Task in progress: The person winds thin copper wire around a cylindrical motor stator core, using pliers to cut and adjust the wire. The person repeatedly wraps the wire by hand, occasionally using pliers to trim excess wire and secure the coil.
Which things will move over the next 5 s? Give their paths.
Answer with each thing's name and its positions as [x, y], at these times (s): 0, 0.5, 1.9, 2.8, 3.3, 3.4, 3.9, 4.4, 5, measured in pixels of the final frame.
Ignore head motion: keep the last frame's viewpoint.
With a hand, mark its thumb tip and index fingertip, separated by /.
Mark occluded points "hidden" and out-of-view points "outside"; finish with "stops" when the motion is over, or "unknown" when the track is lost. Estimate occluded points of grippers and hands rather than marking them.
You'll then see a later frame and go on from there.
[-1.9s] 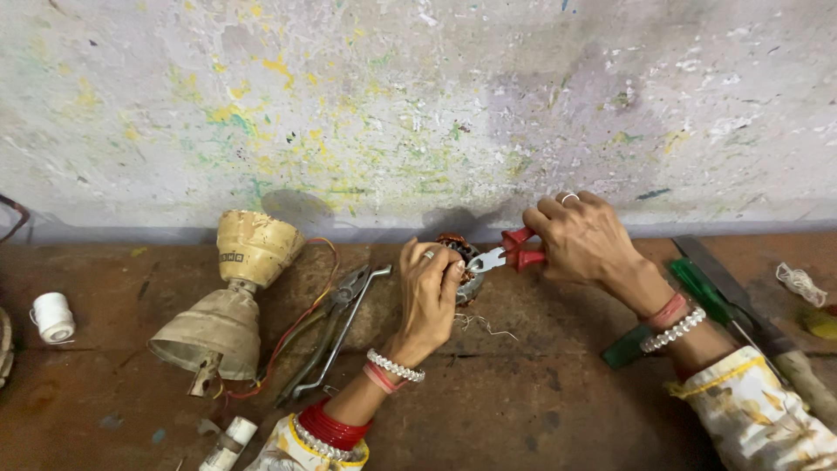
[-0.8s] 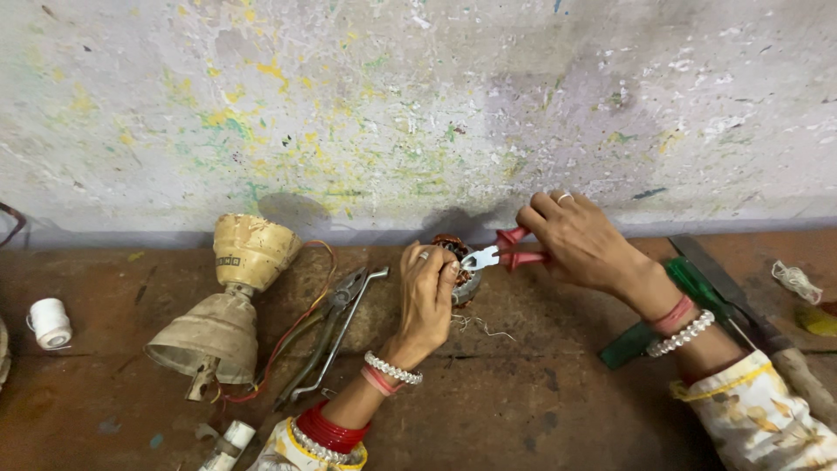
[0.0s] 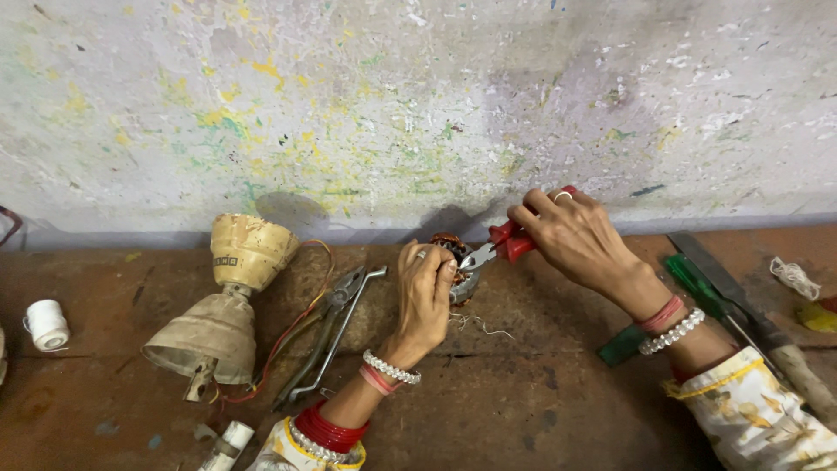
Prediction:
red-handled cutting pliers: [505, 243] [505, 252] [532, 283] [565, 272] stops
left hand: [449, 258]/[453, 267] [448, 258]/[452, 266] [541, 341]/[541, 322] [463, 283]/[454, 258] [462, 281]/[456, 266] [461, 282]/[456, 265] [460, 282]/[458, 264] [460, 282]/[460, 264] [457, 278]/[451, 263]
right hand: [529, 225]/[518, 210] [521, 241]/[538, 226] [569, 298]/[546, 262] [473, 271]/[470, 256] [482, 282]/[475, 268] [484, 285]/[474, 269] [488, 281]/[476, 267] [489, 286]/[475, 277] [481, 272]/[478, 261]

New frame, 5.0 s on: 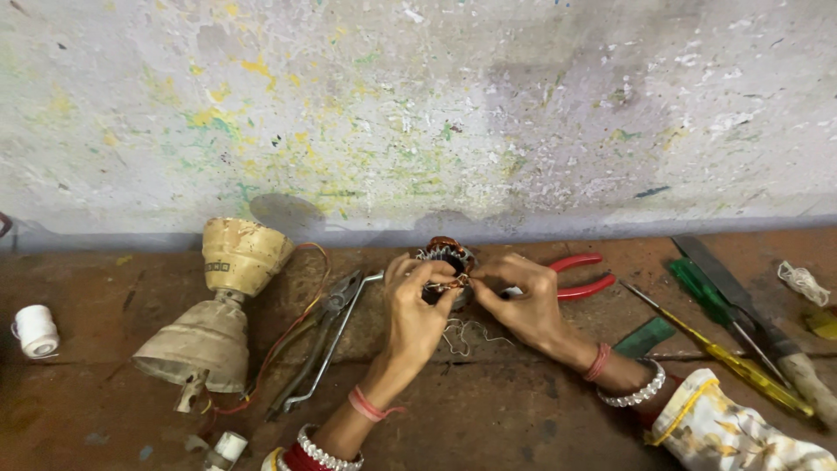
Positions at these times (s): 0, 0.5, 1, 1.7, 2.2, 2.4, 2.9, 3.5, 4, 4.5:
left hand: [455, 288]/[449, 272] [465, 287]/[461, 267] [462, 290]/[458, 259] [455, 279]/[457, 260] [459, 276]/[461, 268] [458, 274]/[462, 267] [459, 274]/[463, 266] [455, 266]/[457, 263] [455, 271]/[459, 264] [468, 272]/[463, 268]

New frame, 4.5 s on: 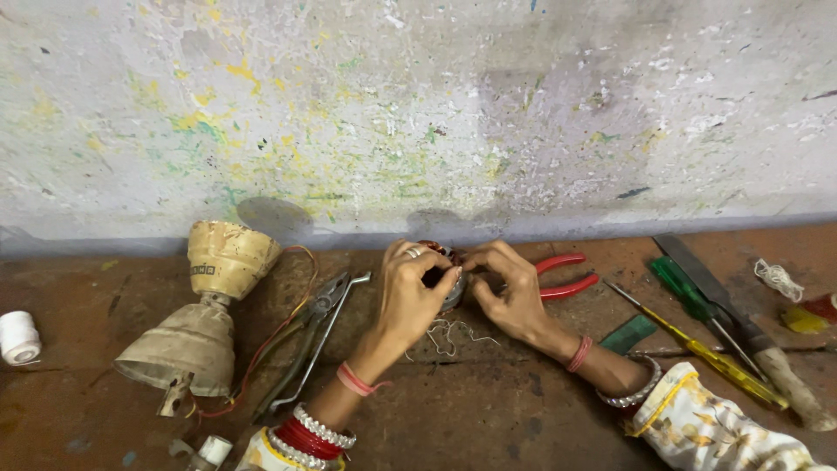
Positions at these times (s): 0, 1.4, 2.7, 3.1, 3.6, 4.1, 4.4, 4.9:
left hand: [455, 269]/[450, 265] [442, 266]/[446, 260] [453, 280]/[449, 278] [458, 289]/[450, 273] [446, 296]/[445, 273] [444, 286]/[444, 270] stops
right hand: [480, 279]/[470, 266] [477, 269]/[481, 258] [473, 293]/[477, 285] [480, 275]/[471, 263] [463, 273]/[469, 263] [469, 275]/[474, 266] stops

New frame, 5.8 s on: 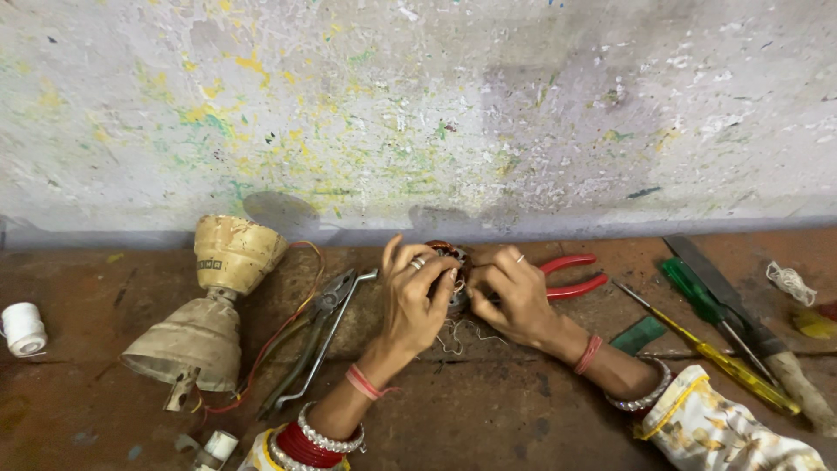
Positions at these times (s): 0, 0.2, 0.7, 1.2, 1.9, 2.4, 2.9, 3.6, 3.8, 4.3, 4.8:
left hand: [454, 270]/[456, 265] [459, 277]/[467, 269] [461, 283]/[467, 269] [453, 264]/[457, 255] [443, 253]/[452, 248] [433, 245]/[435, 245] [444, 267]/[447, 259] [448, 262]/[448, 256] [451, 264]/[450, 255] [446, 275]/[449, 272] [445, 275]/[449, 271]
right hand: [474, 288]/[478, 280] [489, 272]/[488, 260] [487, 269]/[488, 259] [485, 267]/[489, 258] [485, 269]/[487, 259] [484, 275]/[484, 270] [478, 286]/[482, 279] stops

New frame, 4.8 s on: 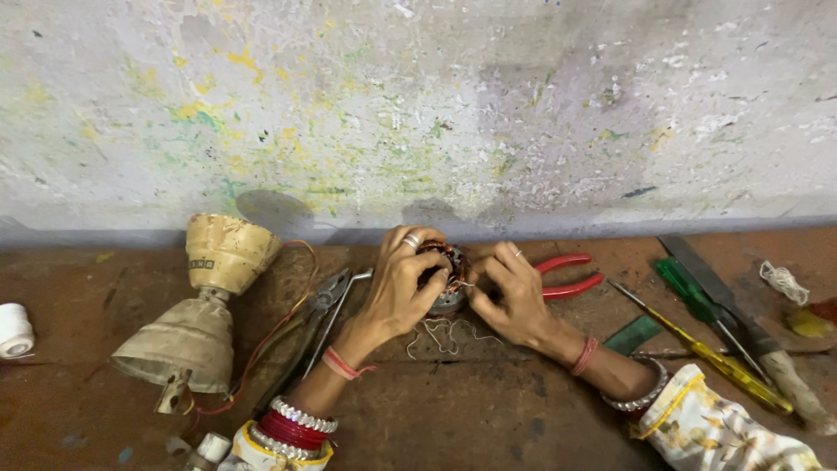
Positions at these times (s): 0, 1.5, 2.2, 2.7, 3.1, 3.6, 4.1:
left hand: [440, 273]/[443, 269] [441, 276]/[444, 270] [457, 298]/[460, 265] [453, 294]/[451, 288] [430, 306]/[428, 295] [387, 279]/[390, 245] [378, 257]/[379, 232]
right hand: [477, 285]/[480, 280] [467, 287]/[477, 282] [490, 294]/[493, 294] [487, 266]/[481, 251] [465, 282]/[455, 264] [466, 284]/[446, 269] [465, 277]/[460, 267]

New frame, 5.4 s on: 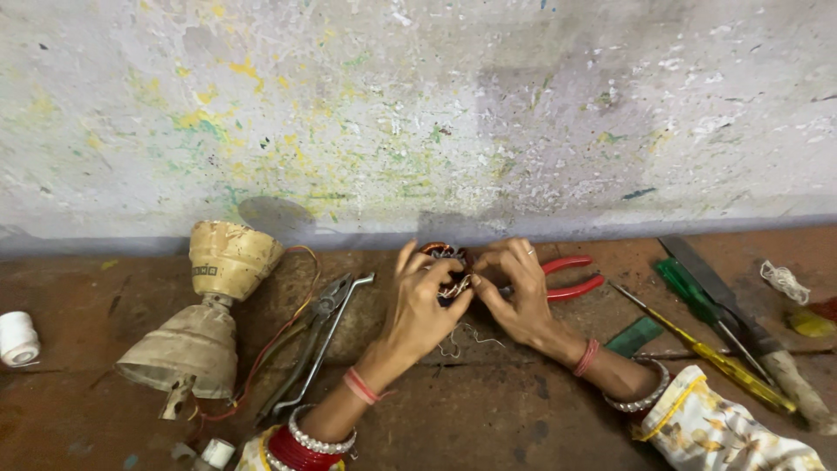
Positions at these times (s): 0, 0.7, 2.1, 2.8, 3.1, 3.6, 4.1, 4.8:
left hand: [469, 287]/[462, 271] [451, 280]/[455, 276] [461, 282]/[461, 269] [466, 276]/[458, 274] [462, 284]/[457, 270] [466, 288]/[462, 275] [468, 288]/[468, 272] [474, 287]/[474, 276]
right hand: [478, 278]/[484, 265] [481, 283]/[486, 273] [482, 285]/[489, 267] [470, 287]/[473, 264] [475, 277]/[481, 271] [488, 273]/[490, 261] [490, 285]/[487, 265] [492, 289]/[488, 281]

